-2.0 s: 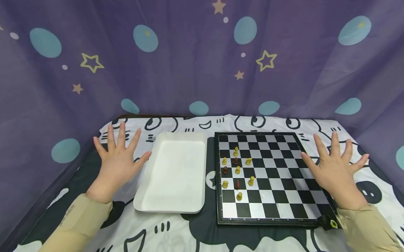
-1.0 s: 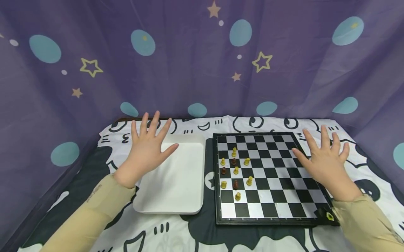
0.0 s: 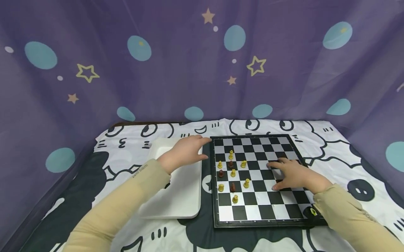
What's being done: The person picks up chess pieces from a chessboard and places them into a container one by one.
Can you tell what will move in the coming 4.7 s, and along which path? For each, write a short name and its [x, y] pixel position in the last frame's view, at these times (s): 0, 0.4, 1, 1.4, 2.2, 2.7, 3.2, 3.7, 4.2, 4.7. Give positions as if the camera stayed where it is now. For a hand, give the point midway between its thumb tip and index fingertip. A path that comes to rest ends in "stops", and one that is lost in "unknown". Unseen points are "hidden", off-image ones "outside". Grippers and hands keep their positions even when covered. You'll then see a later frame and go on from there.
yellow chess pawn: [220, 165] [220, 165] [220, 165] [220, 165] [220, 165] [220, 165] [217, 157] [211, 155] [201, 154] [192, 153]
left hand: [204, 149] [210, 153] [214, 160] [218, 163] [216, 165] [216, 164] [213, 158] [207, 156] [197, 155] [188, 155]

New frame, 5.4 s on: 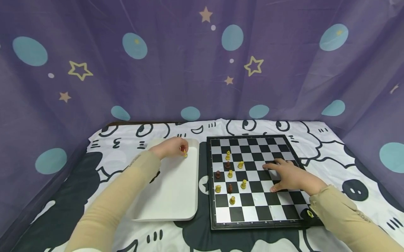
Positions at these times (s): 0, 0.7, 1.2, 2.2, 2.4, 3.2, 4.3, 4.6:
left hand: [180, 154] [180, 154] [180, 154] [185, 153] [188, 154] [200, 157] [215, 167] [215, 170]

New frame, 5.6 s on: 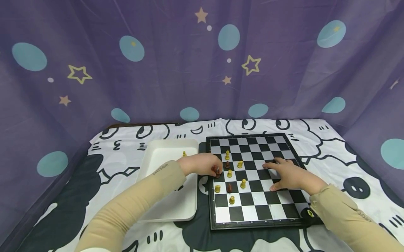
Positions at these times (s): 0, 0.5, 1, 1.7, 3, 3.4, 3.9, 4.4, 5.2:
dark brown chess pawn: [217, 174] [218, 174] [218, 173] [218, 169] [195, 155] [189, 159] [185, 162] [185, 165] [183, 166]
left hand: [213, 176] [214, 176] [215, 174] [214, 171] [191, 156] [185, 160] [181, 163] [180, 166] [179, 167]

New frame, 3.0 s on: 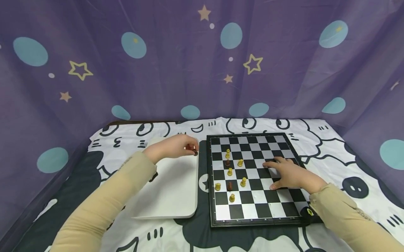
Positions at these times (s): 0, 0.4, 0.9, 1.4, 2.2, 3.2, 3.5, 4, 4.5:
dark brown chess pawn: [196, 153] [190, 156] [186, 160] [185, 162] [184, 164] [184, 164] [184, 164] [184, 164] hidden
left hand: [192, 154] [186, 158] [182, 161] [181, 164] [180, 165] [182, 157] [189, 157] [200, 160] [209, 165]

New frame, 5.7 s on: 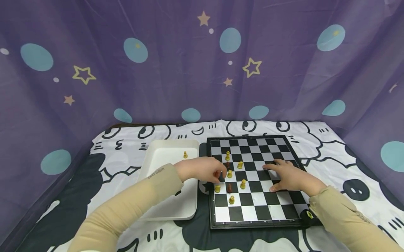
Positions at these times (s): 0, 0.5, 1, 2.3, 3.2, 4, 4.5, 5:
yellow chess pawn: [217, 188] [217, 188] [217, 188] [218, 187] [216, 176] [201, 167] [195, 170] [190, 174]
left hand: [218, 182] [217, 184] [216, 186] [215, 188] [213, 175] [197, 167] [191, 169] [186, 173]

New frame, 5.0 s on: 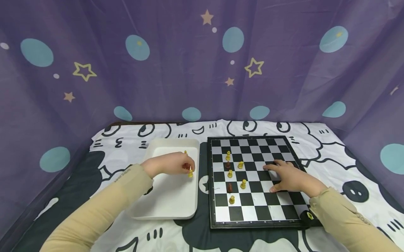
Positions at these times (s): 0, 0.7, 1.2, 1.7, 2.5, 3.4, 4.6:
left hand: [186, 172] [182, 177] [181, 177] [180, 175] [189, 167] [207, 161] [220, 151]

